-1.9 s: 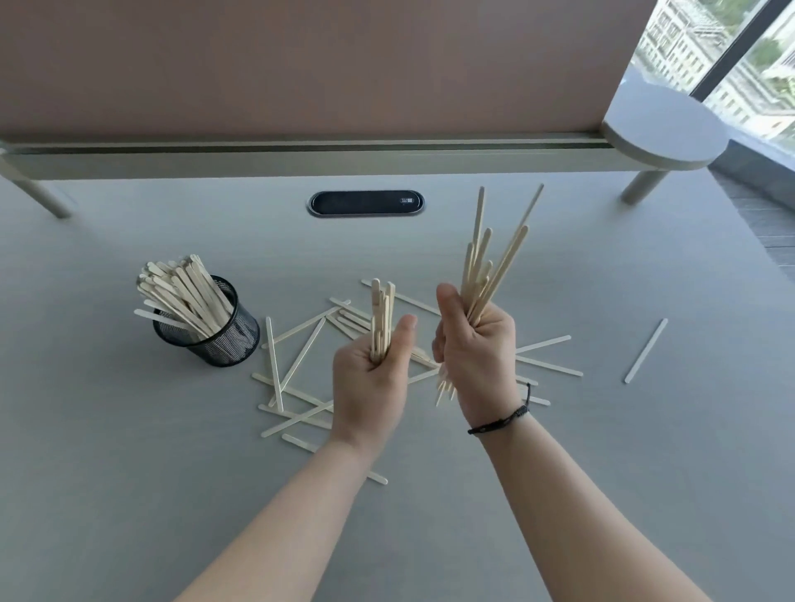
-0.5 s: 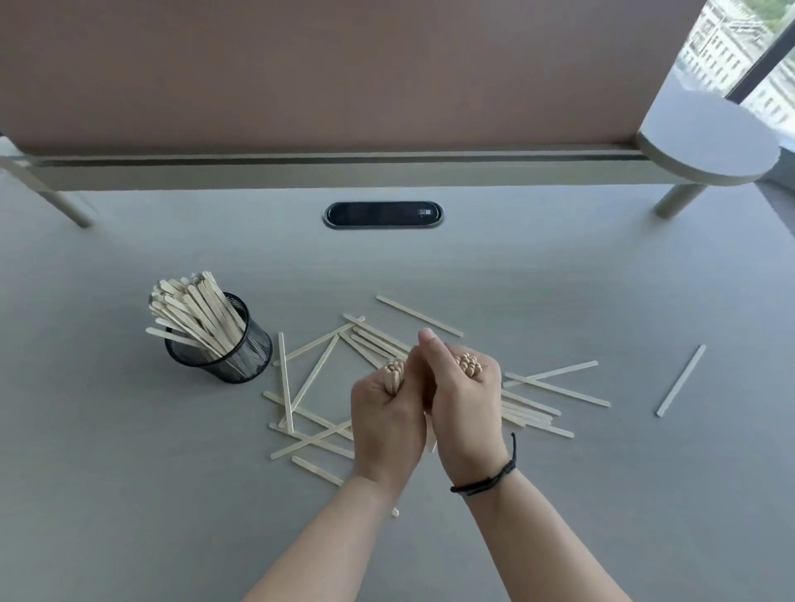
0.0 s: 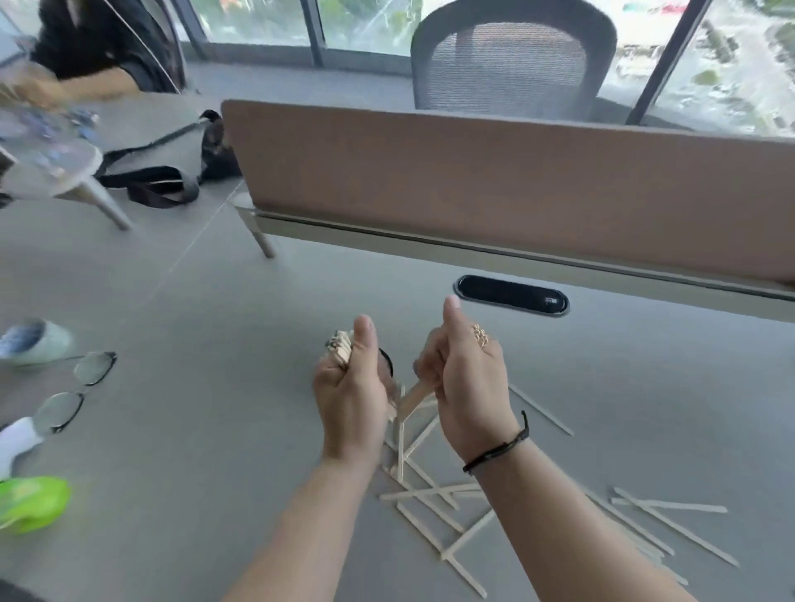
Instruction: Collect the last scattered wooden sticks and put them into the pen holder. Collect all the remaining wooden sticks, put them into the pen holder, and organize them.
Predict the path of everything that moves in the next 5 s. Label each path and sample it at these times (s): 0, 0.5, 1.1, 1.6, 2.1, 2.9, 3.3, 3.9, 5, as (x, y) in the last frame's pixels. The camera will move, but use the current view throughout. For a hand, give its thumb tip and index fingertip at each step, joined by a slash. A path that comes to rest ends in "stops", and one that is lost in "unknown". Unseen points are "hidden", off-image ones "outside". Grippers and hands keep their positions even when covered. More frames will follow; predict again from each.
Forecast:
small bundle of wooden sticks: (340, 351) (297, 352) (341, 349) hidden hidden hidden hidden hidden hidden
thick bundle of wooden sticks: (478, 338) (380, 340) (362, 347) hidden hidden hidden hidden hidden hidden
large bunch of wooden sticks: (453, 496) (453, 496) (453, 496) (453, 496) (453, 496) (593, 489) (586, 486) (508, 463) (501, 486)
single wooden stick: outside outside outside outside outside outside (651, 444) hidden hidden
left hand: (367, 317)/(364, 380) (308, 322)/(327, 348) (373, 360)/(343, 311) (375, 358)/(345, 307) (471, 503)/(448, 401) (541, 582)/(543, 442) (525, 567)/(528, 440) (464, 540)/(439, 414) (430, 494)/(403, 433)
right hand: (447, 301)/(451, 366) (359, 308)/(361, 355) (367, 315)/(359, 322) (374, 350)/(394, 341) (511, 448)/(537, 408) (761, 521)/outside (622, 482)/(648, 445) (490, 484)/(520, 424) (504, 434)/(462, 405)

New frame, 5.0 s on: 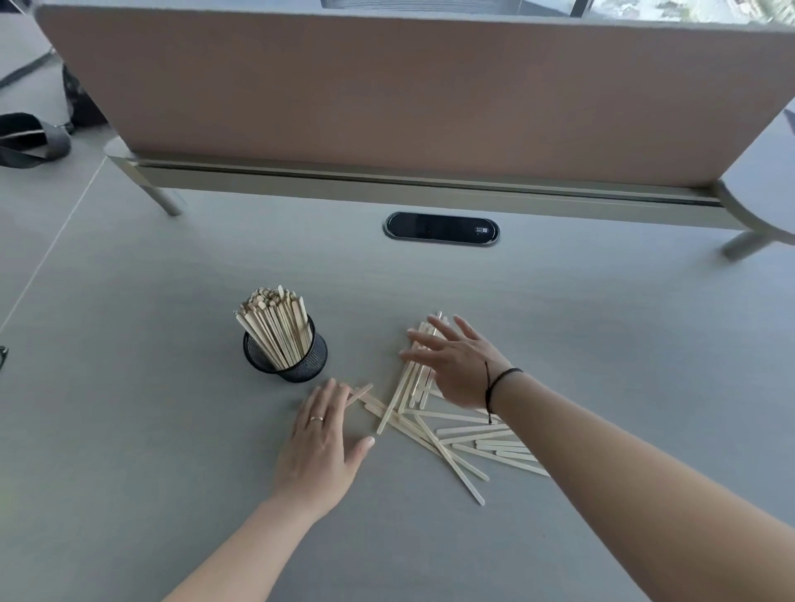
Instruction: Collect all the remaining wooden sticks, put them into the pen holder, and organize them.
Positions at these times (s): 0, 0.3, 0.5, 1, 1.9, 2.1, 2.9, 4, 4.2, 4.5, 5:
large bunch of wooden sticks: (431, 420) (435, 420) (445, 426) (458, 429) (501, 431) (502, 429) (505, 436) (500, 432) (499, 429) (501, 421) (417, 341)
left hand: (372, 435)/(342, 383) (393, 439)/(354, 378) (414, 462)/(375, 382) (457, 459)/(433, 371) (480, 444)/(488, 390) (478, 443)/(487, 394) (482, 425)/(492, 410) (480, 415)/(500, 413) (480, 413)/(495, 413) (462, 397)/(471, 403) (433, 341)/(412, 377)
right hand: (441, 368)/(398, 347) (462, 398)/(462, 370) (477, 414)/(487, 390) (464, 461)/(482, 393) (492, 465)/(534, 395) (493, 455)/(532, 397) (487, 446)/(526, 394) (488, 441)/(521, 407) (490, 441)/(522, 405) (490, 439)/(530, 395) (492, 436)/(498, 415)

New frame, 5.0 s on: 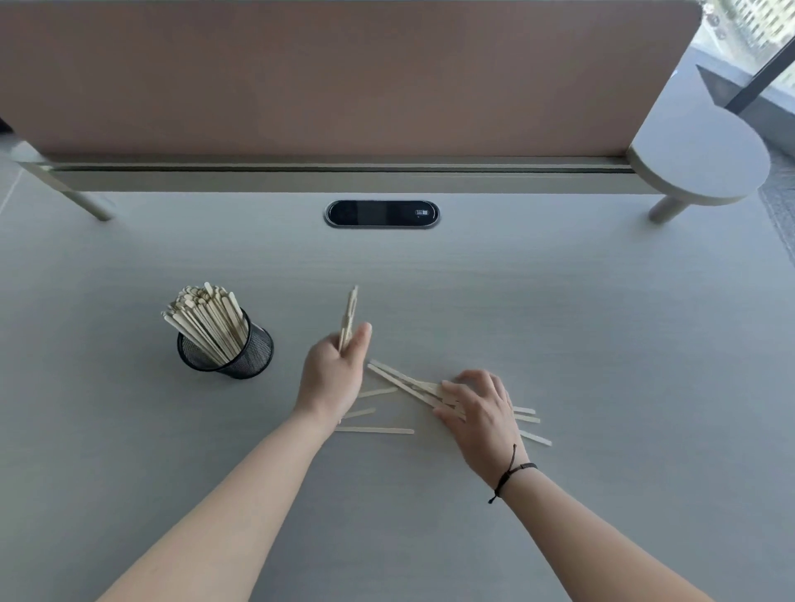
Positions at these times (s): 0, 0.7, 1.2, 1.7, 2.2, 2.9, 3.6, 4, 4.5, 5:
large bunch of wooden sticks: (348, 325) (352, 392) (380, 390) (378, 379) (344, 347) (323, 326) (336, 351) (329, 340) (330, 343) (309, 363)
thin bunch of wooden sticks: (429, 391) (418, 386) (435, 388) (426, 361) (438, 348) (435, 327) (398, 345) hidden hidden hidden
single wooden stick: hidden hidden hidden hidden hidden (404, 303) (404, 303) (404, 303) (404, 303) (380, 318)
left hand: (367, 324)/(346, 361) (352, 416)/(339, 408) (344, 417)/(348, 407) (362, 388)/(353, 386) (350, 361)/(353, 359) (348, 298)/(333, 351) (361, 328)/(346, 365) (364, 332)/(365, 355) (338, 336)/(350, 361) (334, 350)/(323, 363)
right hand: (438, 411)/(444, 390) (419, 395)/(431, 383) (451, 394)/(457, 392) (432, 373)/(443, 376) (430, 354)/(434, 351) (402, 306)/(422, 361) (367, 332)/(395, 369) (354, 290)/(338, 340) (336, 326)/(346, 330) (402, 337)/(392, 335)

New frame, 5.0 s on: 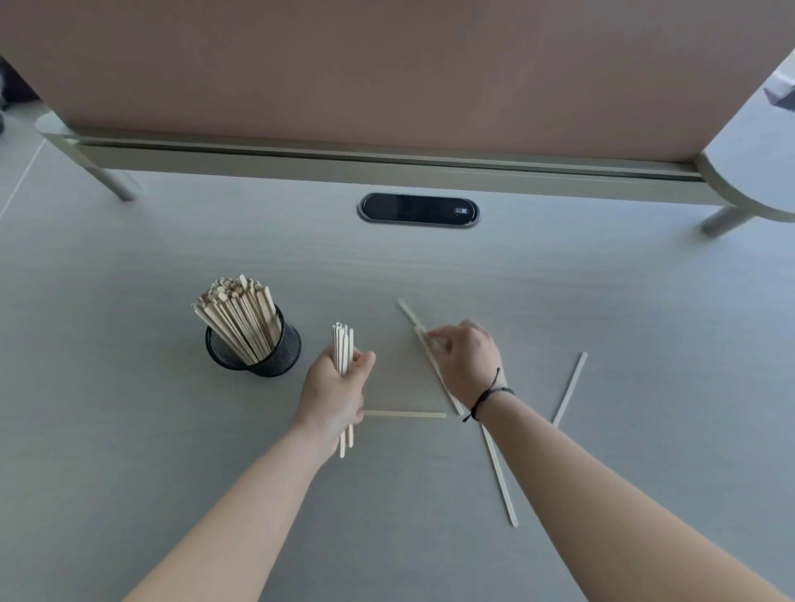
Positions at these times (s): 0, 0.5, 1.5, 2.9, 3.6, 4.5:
large bunch of wooden sticks: (343, 366) (377, 373) (400, 375) (408, 376) (358, 354) (351, 313)
single wooden stick: (569, 391) (529, 382) (447, 362) (435, 356) (413, 355) hidden
single wooden stick: (499, 475) (499, 475) (446, 444) (420, 445) hidden hidden
single wooden stick: (437, 372) (437, 372) (429, 398) hidden hidden hidden
left hand: (369, 354)/(358, 367) (395, 414)/(381, 386) (412, 392)/(403, 397) (423, 391)/(414, 393) (377, 338)/(379, 349) (394, 293)/(387, 340)
right hand: (438, 343)/(427, 340) (525, 372)/(570, 358) (446, 404)/(443, 402) (431, 395)/(417, 393) (438, 373)/(437, 377) (410, 335)/(361, 340)

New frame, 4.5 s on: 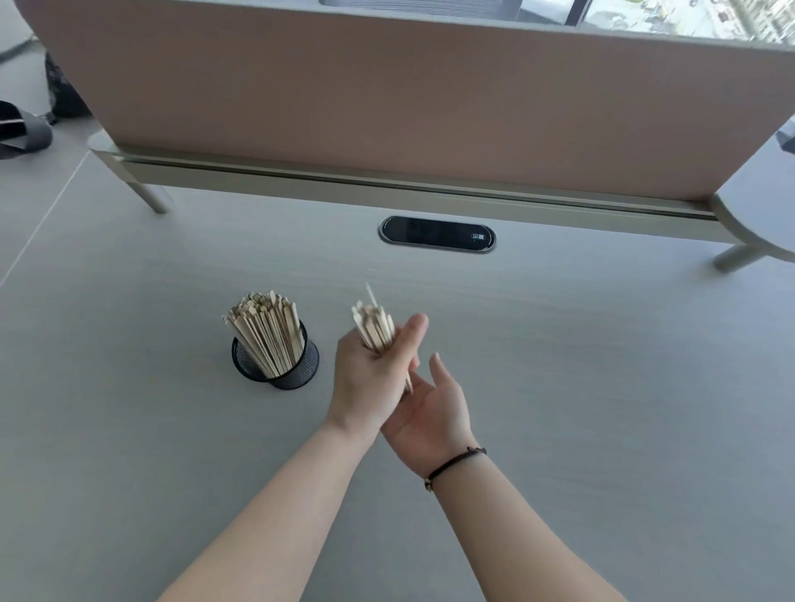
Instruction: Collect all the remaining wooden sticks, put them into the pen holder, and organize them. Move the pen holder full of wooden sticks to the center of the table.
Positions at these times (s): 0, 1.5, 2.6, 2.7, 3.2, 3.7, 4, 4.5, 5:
black mesh pen holder: (277, 357) (277, 357) hidden hidden (283, 363) (302, 359) (298, 346) (287, 349) (285, 339)
large bunch of wooden sticks: (376, 333) (244, 324) hidden hidden (273, 328) (279, 337) (276, 325) (283, 322) (283, 309)
left hand: (418, 315)/(409, 360) (266, 295)/(254, 301) (273, 303)/(288, 288) (276, 307)/(291, 284) (260, 400)/(265, 356) (291, 396)/(242, 355) (291, 379)/(273, 365) (305, 375)/(270, 343) (287, 362)/(274, 345)
right hand: (429, 356)/(381, 358) (322, 332)/(317, 326) (278, 370)/(288, 314) (272, 370)/(286, 319) (279, 396)/(310, 329) (274, 409)/(312, 342) (293, 380)/(318, 328) (287, 396)/(303, 330) (285, 368)/(311, 336)

